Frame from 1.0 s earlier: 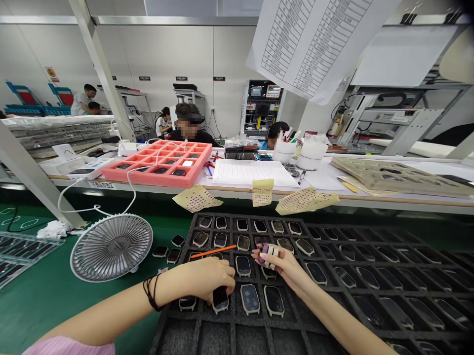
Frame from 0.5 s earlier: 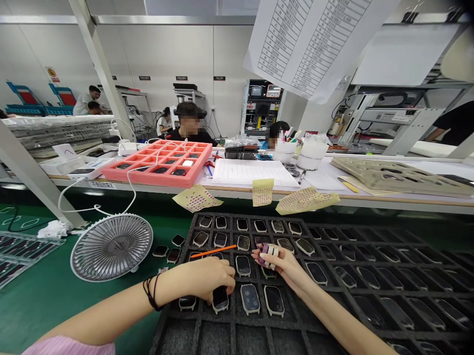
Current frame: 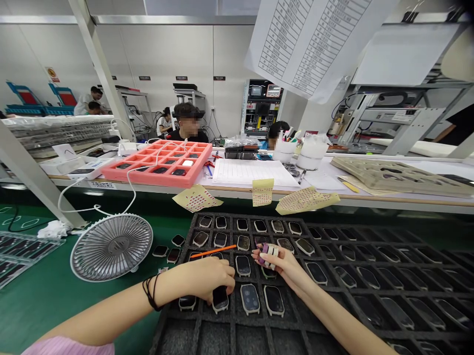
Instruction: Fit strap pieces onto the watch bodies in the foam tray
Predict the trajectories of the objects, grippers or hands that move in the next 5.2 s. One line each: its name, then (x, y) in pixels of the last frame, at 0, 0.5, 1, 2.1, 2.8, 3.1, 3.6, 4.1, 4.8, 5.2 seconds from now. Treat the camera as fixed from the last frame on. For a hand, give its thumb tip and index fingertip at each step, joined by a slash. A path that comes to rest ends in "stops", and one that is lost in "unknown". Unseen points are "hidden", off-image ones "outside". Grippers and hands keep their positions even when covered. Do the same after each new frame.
orange pry stick: (213, 251) (213, 251) (213, 251) (213, 251) (213, 251) (213, 251) (214, 252) (186, 254) (154, 303) (156, 305)
purple watch body: (264, 254) (264, 254) (266, 248) (306, 292) outside (290, 353) (285, 350) stops
silver watch body: (270, 256) (270, 256) (273, 253) (318, 296) (308, 303) stops
silver watch body: (275, 257) (275, 257) (280, 256) (353, 308) (342, 308) (338, 307) stops
left hand: (213, 302)/(227, 297) (214, 302)/(227, 297) (212, 301)/(228, 297) (318, 317)/(318, 286) outside/(294, 332) outside/(280, 333) (224, 251)/(224, 249) (182, 256)/(190, 255) (152, 301)/(159, 311) (155, 304)/(161, 314)
right hand: (261, 254)/(258, 246) (262, 254)/(258, 245) (270, 247)/(262, 243) (345, 282)/(325, 276) (305, 299)/(291, 278) (308, 332)/(294, 294) (255, 303)/(244, 288) (190, 293)/(194, 287) (187, 272)/(196, 283) (203, 255)/(212, 281)

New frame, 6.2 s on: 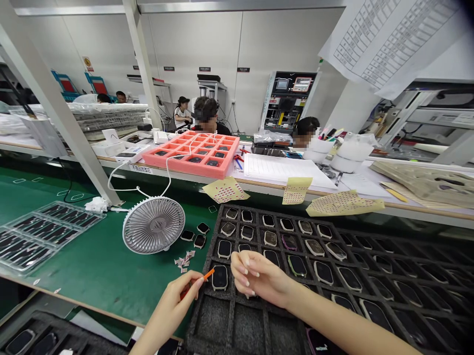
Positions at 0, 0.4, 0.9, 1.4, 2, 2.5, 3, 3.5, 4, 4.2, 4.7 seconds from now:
orange pry stick: (199, 282) (199, 283) (199, 282) (199, 283) (194, 285) (194, 285) (200, 278) (229, 280) (228, 279) (230, 277) (211, 268)
silver watch body: (220, 277) (220, 277) (220, 277) (220, 277) (219, 278) (220, 280) (223, 272) (241, 266) (240, 268) (241, 266) (227, 267)
left hand: (203, 279)/(205, 288) (203, 279)/(204, 289) (202, 279)/(204, 290) (203, 279)/(204, 289) (198, 281)/(201, 290) (198, 281)/(200, 291) (202, 279)/(207, 287) (230, 281)/(232, 298) (230, 279)/(234, 298) (231, 278)/(233, 298) (219, 266)/(214, 287)
right hand: (247, 264)/(259, 275) (248, 265)/(259, 278) (248, 265)/(258, 278) (244, 263)/(254, 274) (218, 278)/(216, 268) (220, 279)/(220, 272) (221, 266)/(220, 263) (234, 250)/(233, 256) (232, 251)/(234, 260) (232, 250)/(238, 261) (227, 257)/(223, 251)

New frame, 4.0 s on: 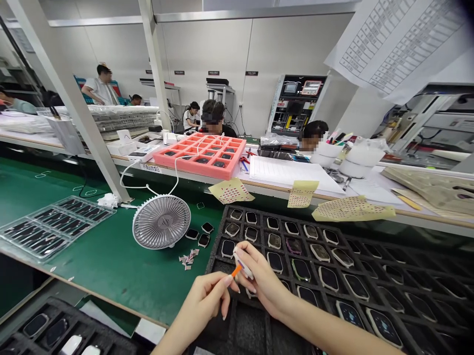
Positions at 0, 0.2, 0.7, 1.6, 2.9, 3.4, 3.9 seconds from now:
orange pry stick: (231, 276) (233, 274) (215, 264) (182, 259) (231, 273) (244, 279) (243, 279)
silver watch body: (244, 266) (245, 264) (231, 264) (226, 270) stops
silver watch body: hidden hidden hidden (254, 281) (248, 279) (259, 272) (259, 276)
left hand: (234, 276)/(236, 295) (235, 274)/(236, 295) (223, 263)/(218, 283) (187, 258)/(182, 270) (231, 273)/(233, 288) (245, 279)/(243, 298) (244, 278)/(244, 299)
right hand: (236, 249)/(237, 258) (237, 248)/(241, 259) (232, 254)/(228, 248) (260, 268)/(251, 260) (242, 275)/(237, 258) (251, 253)/(249, 261) (251, 255)/(252, 265)

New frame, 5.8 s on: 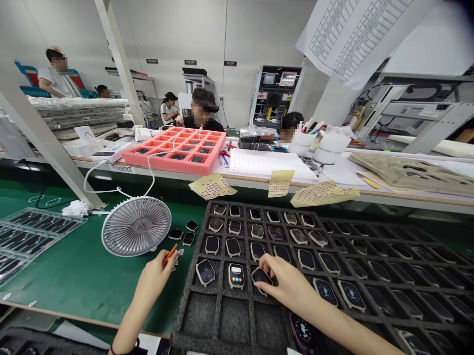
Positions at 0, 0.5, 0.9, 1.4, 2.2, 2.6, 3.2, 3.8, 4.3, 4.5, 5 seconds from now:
orange pry stick: (169, 256) (237, 271) (241, 269) (240, 268) (234, 270) (201, 258) (167, 264) (238, 275) (257, 282) (257, 281) (251, 280)
silver watch body: (262, 280) (250, 261) (253, 258) (253, 258) (253, 268) (264, 264) (262, 279) stops
silver watch body: hidden hidden hidden hidden hidden hidden (288, 284) (279, 272) (269, 272) (268, 273) (260, 274)
left hand: (177, 254)/(173, 263) (238, 274)/(241, 293) (242, 269)/(243, 290) (241, 268)/(246, 287) (245, 272)/(239, 292) (216, 259)/(207, 281) (172, 261)/(168, 274) (237, 277)/(238, 299) (259, 281)/(258, 307) (259, 279)/(262, 306) (254, 277)/(255, 304)
right hand: (262, 285)/(262, 276) (245, 247)/(240, 250) (246, 242)/(246, 250) (247, 242)/(247, 249) (247, 250)/(245, 248) (261, 257)/(257, 253) (285, 276)/(282, 260) (277, 267)/(268, 239) (259, 251)/(254, 246) (258, 253)/(257, 252) (250, 252)/(248, 244)

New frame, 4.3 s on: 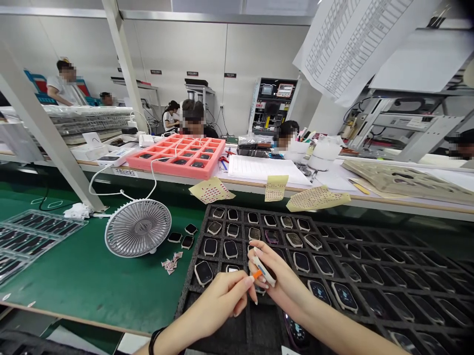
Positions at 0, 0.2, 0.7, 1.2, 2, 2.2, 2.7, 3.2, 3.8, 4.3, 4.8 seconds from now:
orange pry stick: (252, 278) (252, 278) (247, 276) (237, 271) (175, 257) (168, 259) (178, 247) (213, 268) (266, 280) stops
silver watch body: (264, 270) (262, 271) (255, 271) (259, 264) (288, 284) stops
silver watch body: (318, 292) (318, 292) (318, 292) (318, 292) (318, 291) (318, 291) (318, 290) (325, 291) (278, 272) (278, 272) (276, 276)
left hand: (254, 277)/(253, 302) (254, 275)/(256, 302) (249, 273)/(251, 299) (254, 270)/(243, 284) (183, 254)/(176, 267) (176, 256)/(171, 266) (182, 249)/(184, 243) (218, 269)/(224, 265) (267, 281)/(263, 308) stops
right hand: (254, 250)/(250, 246) (254, 251)/(252, 251) (246, 249)/(245, 244) (252, 245)/(253, 246) (280, 272)/(282, 273) (303, 272)/(308, 276) (311, 284)/(315, 285) (319, 285)/(325, 288) (265, 250)/(270, 263) (267, 249)/(270, 262) (266, 252)/(265, 261)

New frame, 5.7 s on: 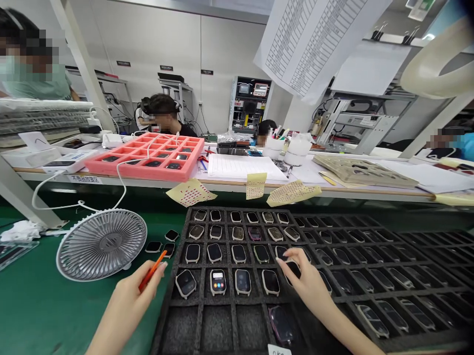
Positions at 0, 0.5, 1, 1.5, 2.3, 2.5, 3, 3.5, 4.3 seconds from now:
orange pry stick: (152, 271) (138, 281) (140, 280) (238, 283) (243, 276) (243, 278) (229, 277) (230, 283) (227, 282)
silver watch body: (293, 271) (297, 281) stops
silver watch body: (324, 281) (324, 281) (320, 277) (268, 270) (254, 273) (253, 275) (247, 284) (246, 284) (250, 283)
left hand: (168, 270)/(157, 287) (144, 281)/(141, 291) (146, 277)/(140, 284) (239, 285)/(236, 305) (244, 275)/(246, 300) (244, 277)/(246, 303) (243, 275)/(232, 301) (246, 284)/(235, 299) (240, 282)/(232, 306)
right hand: (277, 259)/(283, 259) (311, 269)/(314, 267) (314, 273)/(310, 257) (261, 251)/(261, 257) (247, 251)/(249, 265) (245, 253)/(248, 265) (246, 258)/(242, 263) (242, 270)/(241, 268) (246, 264)/(245, 263)

